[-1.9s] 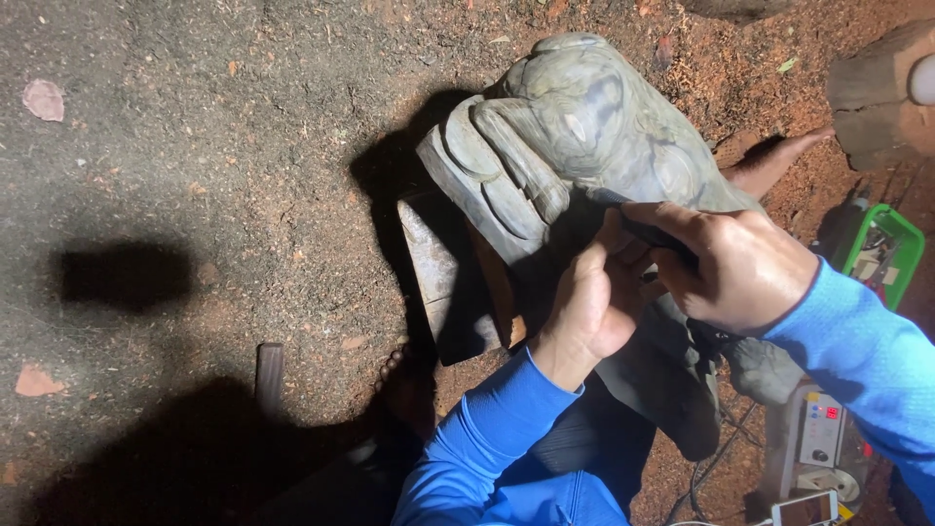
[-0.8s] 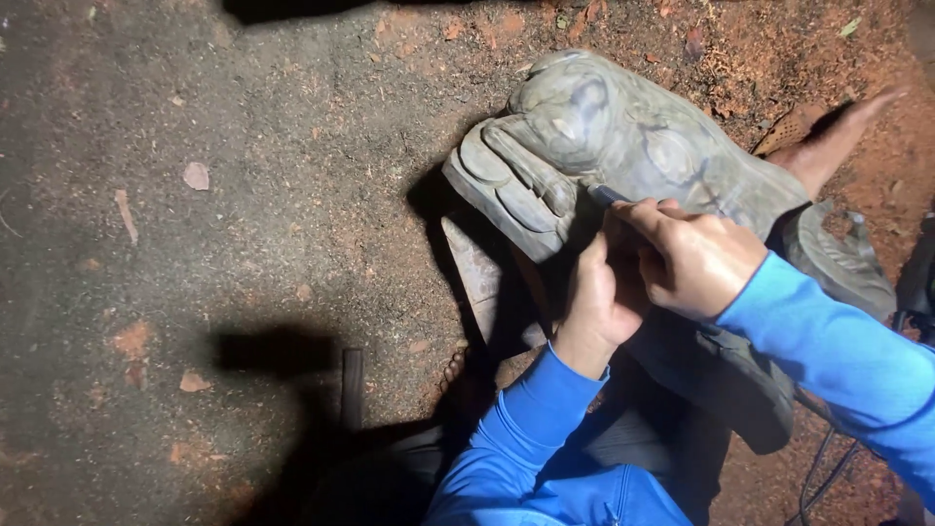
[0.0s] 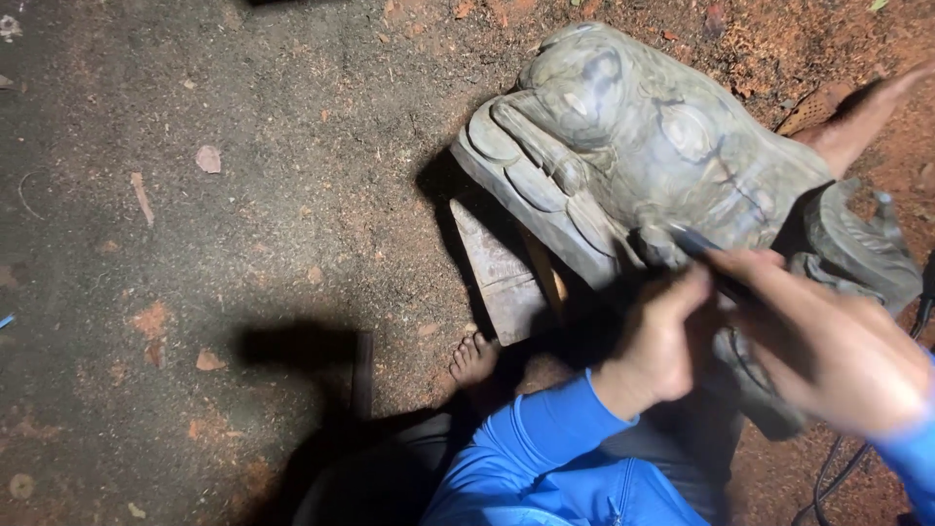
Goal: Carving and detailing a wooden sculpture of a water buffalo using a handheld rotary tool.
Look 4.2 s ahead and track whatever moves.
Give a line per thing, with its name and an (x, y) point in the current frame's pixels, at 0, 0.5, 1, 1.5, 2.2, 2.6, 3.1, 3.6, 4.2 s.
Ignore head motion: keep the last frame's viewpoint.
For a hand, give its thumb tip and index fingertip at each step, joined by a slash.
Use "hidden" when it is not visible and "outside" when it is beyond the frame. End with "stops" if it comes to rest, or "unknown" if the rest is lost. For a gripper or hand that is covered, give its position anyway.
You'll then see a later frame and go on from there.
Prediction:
black handheld rotary tool: (722, 272) (708, 287) (591, 221) (588, 226) (731, 341) (660, 303) (651, 299) (663, 302) (672, 315)
left hand: (705, 278)/(746, 266) (687, 270)/(715, 267) (571, 202)/(602, 204) (570, 205)/(599, 212) (719, 327)/(741, 335) (667, 263)/(678, 289) (647, 263)/(654, 284) (661, 273)/(667, 290) (671, 285)/(678, 303)
right hand: (759, 331)/(729, 256) (712, 328)/(711, 261) (599, 252)/(586, 206) (596, 256)/(582, 209) (720, 387)/(743, 328) (647, 323)/(655, 272) (648, 315)/(652, 268) (662, 322)/(669, 276) (677, 340)/(681, 292)

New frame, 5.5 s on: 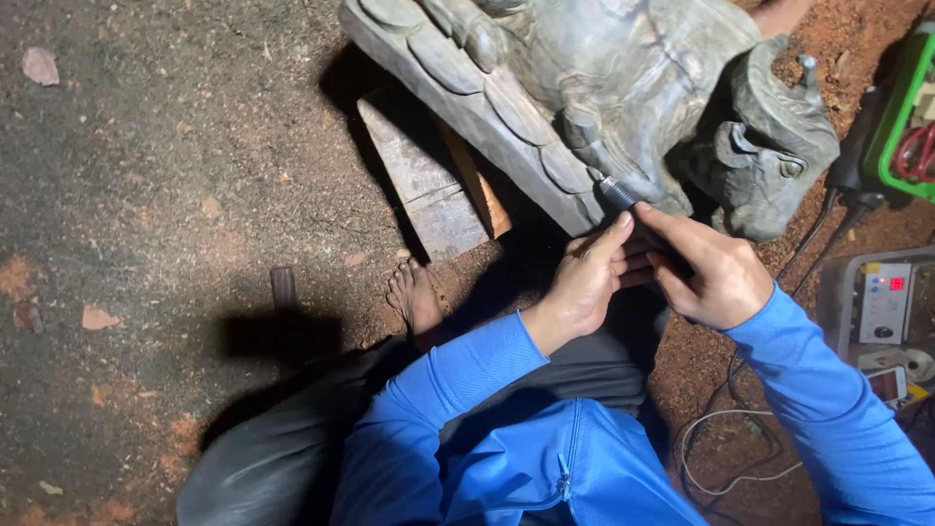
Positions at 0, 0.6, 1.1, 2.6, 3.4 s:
black handheld rotary tool: (646, 225) (650, 252) (625, 239) (836, 306) (715, 281)
right hand: (669, 269)/(647, 208) (644, 279)/(647, 240) (618, 267)/(627, 223) (794, 340)/(866, 306) (698, 303)/(739, 263)

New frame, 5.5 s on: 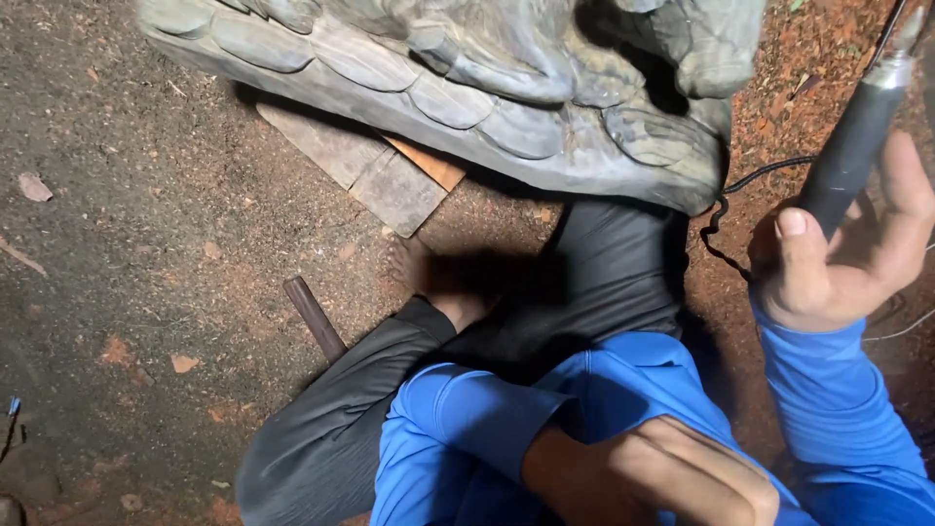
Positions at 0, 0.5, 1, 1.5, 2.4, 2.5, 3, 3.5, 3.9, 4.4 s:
black handheld rotary tool: (852, 150) (842, 151) (877, 134) (897, 126) (381, 95) (376, 99) (385, 125) (418, 143) (383, 114) (378, 103)
left hand: (643, 465)/(652, 447) outside (677, 344)/(685, 343) (688, 362)/(679, 356) (371, 97)/(411, 51) (370, 100)/(394, 60) (373, 119)/(389, 86) (379, 135)/(417, 136) (344, 106)/(387, 109) (350, 93)/(391, 94)
right hand: (790, 208)/(902, 138) (783, 210)/(839, 146) (809, 206)/(872, 140) (832, 193)/(836, 116) (411, 147)/(343, 91) (409, 144)/(342, 91) (418, 159)/(356, 104) (444, 176)/(411, 104) (398, 139)/(373, 79) (392, 131)/(368, 73)

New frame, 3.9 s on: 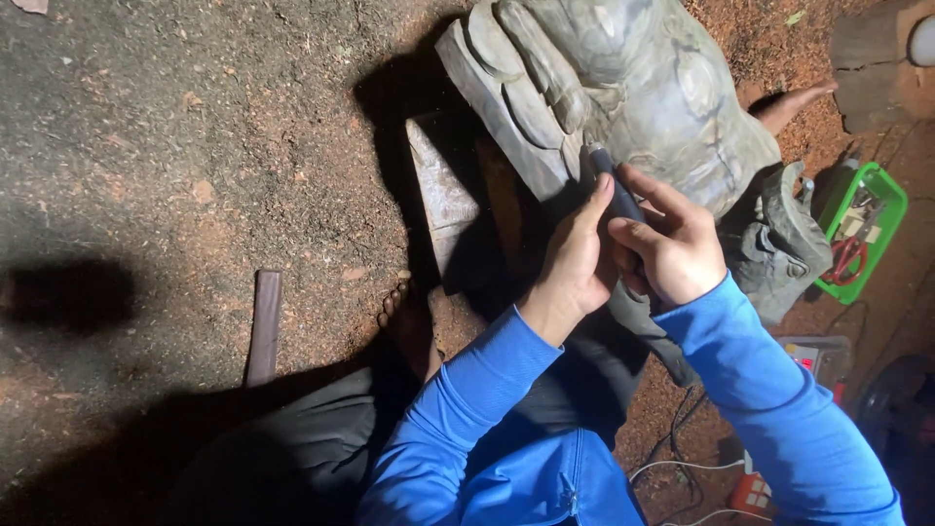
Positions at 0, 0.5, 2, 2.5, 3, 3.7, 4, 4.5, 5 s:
black handheld rotary tool: (621, 200) (620, 190) (648, 200) (638, 192) (670, 201) (666, 186) stops
left hand: (602, 176)/(624, 199) (605, 168)/(626, 189) (629, 182)/(662, 198) (621, 177)/(657, 192) (638, 181)/(666, 205) (629, 169)/(664, 184) stops
right hand: (619, 224)/(624, 172) (624, 217)/(628, 167) (652, 236)/(653, 175) (646, 224)/(639, 166) (661, 235)/(653, 169) (675, 217)/(646, 153) (674, 218)/(647, 154) (674, 226)/(645, 155) (681, 224)/(653, 158)

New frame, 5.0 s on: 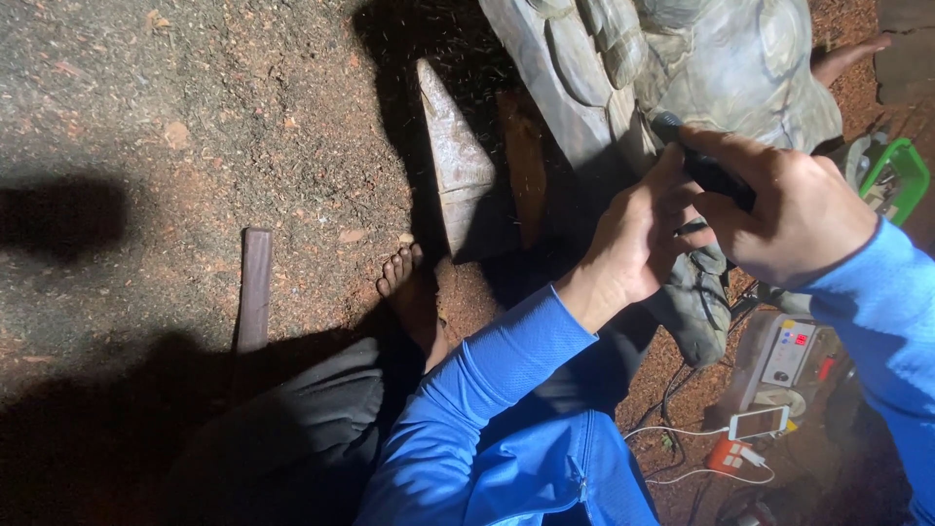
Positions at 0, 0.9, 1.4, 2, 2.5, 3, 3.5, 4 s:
black handheld rotary tool: (710, 169) (721, 183) (724, 183) (724, 179) (716, 186) (718, 186) (713, 177) (719, 178)
left hand: (671, 148)/(701, 165) (677, 166)/(705, 181) (679, 167)/(709, 179) (678, 169)/(705, 185) (679, 179)/(714, 183) (682, 187)/(708, 189) (674, 178)/(706, 185) (677, 181)/(701, 176)
right hand: (724, 211)/(695, 133) (737, 220)/(698, 146) (743, 214)/(697, 148) (738, 200)/(695, 141) (748, 198)/(684, 160) (746, 199)/(683, 163) (737, 189)/(682, 144) (741, 196)/(694, 137)

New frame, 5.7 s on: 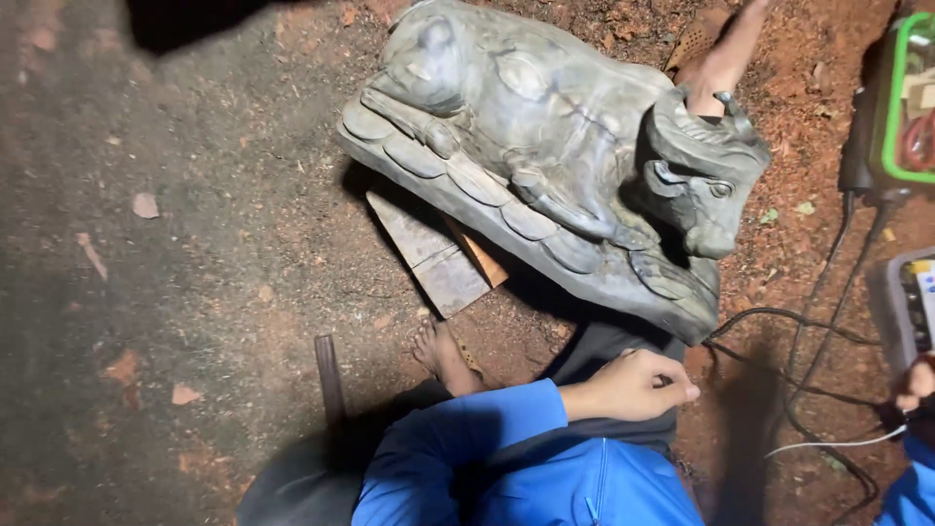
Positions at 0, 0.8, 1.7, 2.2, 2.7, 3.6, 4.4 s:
black handheld rotary tool: (923, 416) (573, 170) (572, 176) (565, 178) (563, 173) (571, 168) (570, 160)
left hand: (686, 393)/(682, 400) (530, 162)/(563, 145) (532, 178)/(555, 177) (528, 179)/(567, 168) (526, 175)/(566, 162) (536, 169)/(569, 159) (530, 161)/(565, 151)
right hand: outside/(916, 384) (612, 196)/(554, 155) (608, 197)/(550, 169) (601, 214)/(543, 173) (601, 212)/(544, 170) (613, 204)/(558, 161) (613, 200)/(556, 155)

